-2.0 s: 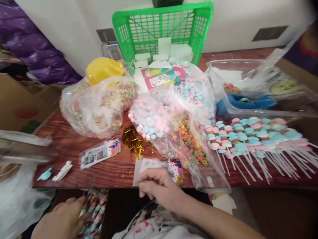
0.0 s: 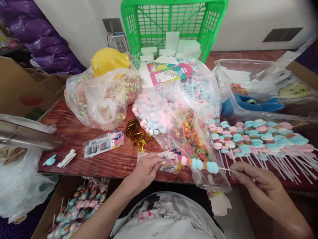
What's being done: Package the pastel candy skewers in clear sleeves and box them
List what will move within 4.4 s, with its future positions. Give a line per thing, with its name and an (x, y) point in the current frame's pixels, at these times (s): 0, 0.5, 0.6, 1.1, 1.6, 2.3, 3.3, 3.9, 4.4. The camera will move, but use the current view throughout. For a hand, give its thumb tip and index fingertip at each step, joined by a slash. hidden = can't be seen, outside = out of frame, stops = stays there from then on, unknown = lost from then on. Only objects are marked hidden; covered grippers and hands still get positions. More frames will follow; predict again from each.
pastel candy skewer: (204, 165) (201, 178) (200, 180) (189, 145) (174, 130) (193, 148) (191, 146) (182, 146) (163, 154)
clear printed candy sleeve: (160, 161) (158, 166) (158, 167) (156, 166) (163, 157) (161, 162) (155, 166) (159, 164) (160, 165)
left hand: (161, 164)/(166, 166) (162, 163)/(165, 162) (162, 166)/(167, 160) (157, 169)/(166, 150) (163, 164)/(172, 149) (159, 163)/(165, 161) (155, 165)/(160, 164) (160, 159)/(162, 163) unknown
right hand: (234, 174)/(230, 173) (241, 187)/(233, 183) (239, 189)/(230, 183) (206, 168)/(199, 165) (186, 149)/(181, 151) (229, 165)/(217, 161) (221, 145)/(215, 149) (180, 168)/(182, 170) (172, 162)/(177, 172)

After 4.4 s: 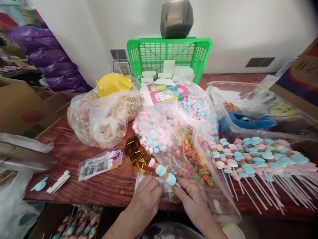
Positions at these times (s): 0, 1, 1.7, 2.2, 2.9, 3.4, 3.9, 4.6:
pastel candy skewer: (165, 175) (167, 170) (178, 168) (187, 171) (202, 176) (208, 180) (198, 192) (189, 194)
clear printed candy sleeve: (162, 189) (162, 191) (163, 191) (164, 187) (164, 186) (165, 188) (163, 191) (162, 199)
right hand: (174, 185)/(181, 197) (173, 184)/(175, 195) (189, 181)/(184, 175) unknown

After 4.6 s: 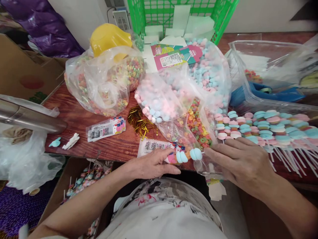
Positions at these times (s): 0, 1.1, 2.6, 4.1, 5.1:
pastel candy skewer: (187, 155) (179, 160) (172, 152) (163, 146) (156, 152)
clear printed candy sleeve: (161, 158) (163, 158) (157, 148) (156, 145) (156, 152)
left hand: (179, 171)/(178, 166) (177, 168)/(184, 141) (157, 147)/(160, 147) (156, 147)/(160, 146) (170, 156)/(176, 142)
right hand: (218, 155)/(205, 153) (204, 162)/(195, 158) (197, 160)/(186, 157) (190, 154)/(182, 159) (181, 141)/(177, 145)

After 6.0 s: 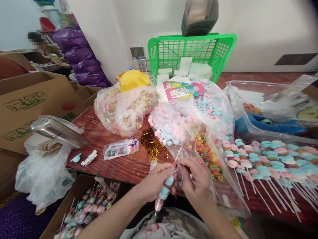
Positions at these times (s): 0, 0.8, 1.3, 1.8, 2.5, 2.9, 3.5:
pastel candy skewer: (166, 187) (151, 191) (138, 179) (156, 156) (178, 166) (178, 168) (181, 180)
clear printed candy sleeve: (164, 191) (150, 191) (137, 182) (155, 159) (177, 169) (177, 171) (180, 181)
gold twist tie: hidden hidden hidden (160, 143) (178, 152) (177, 152) (185, 165)
left hand: (177, 168)/(175, 180) (157, 189)/(159, 196) (144, 165)/(147, 169) (159, 145)/(161, 147) (185, 155)/(186, 157) unknown
right hand: (185, 169)/(179, 168) (167, 177)/(170, 187) (167, 152)/(167, 156) (165, 148)/(161, 151) (190, 159)/(179, 152) (188, 163)/(180, 152) (189, 176)/(191, 182)

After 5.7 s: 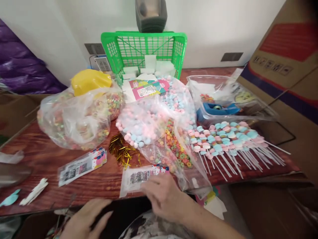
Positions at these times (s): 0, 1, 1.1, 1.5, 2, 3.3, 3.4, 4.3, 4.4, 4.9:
pastel candy skewer: hidden (226, 141) (220, 144) (163, 150) hidden (188, 155) (188, 160) (181, 181) (178, 183) (178, 184)
left hand: (108, 213)/(112, 205) (152, 181)/(156, 182) (153, 183)/(157, 183) (154, 179)/(156, 182) (152, 177)/(154, 182) (146, 175)/(147, 180) stops
right hand: (149, 192)/(145, 196) (242, 158)/(238, 156) (238, 160)/(234, 156) (177, 147)/(177, 152) (159, 150)/(163, 160) (200, 168)/(201, 164) (201, 172)/(201, 167) (201, 188)/(194, 185) (201, 187)/(192, 185) (198, 183)/(193, 188)

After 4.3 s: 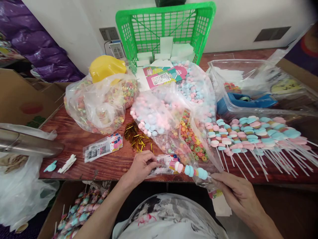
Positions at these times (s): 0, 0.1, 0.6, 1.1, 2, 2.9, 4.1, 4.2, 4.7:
pastel candy skewer: (194, 172) (191, 173) (191, 174) (180, 169) (165, 168) (145, 163) (129, 213) (137, 203) (118, 174)
clear printed candy sleeve: (160, 162) (159, 164) (159, 166) (162, 165) (162, 168) (145, 164) (128, 215) (136, 204) (118, 175)
left hand: (159, 162)/(157, 165) (158, 162)/(157, 166) (158, 163)/(158, 167) (160, 164)/(159, 169) (170, 172)/(169, 168) (152, 153)/(157, 156) (146, 200)/(144, 209) (153, 197)/(148, 205) (124, 166)/(129, 172)
right hand: (217, 182)/(209, 178) (216, 181)/(207, 178) (214, 177)/(207, 180) (207, 176)/(196, 174) (180, 173)/(174, 177) (159, 161)/(154, 154) (153, 190)/(150, 194) (150, 182)/(153, 191) (152, 149)/(154, 152)

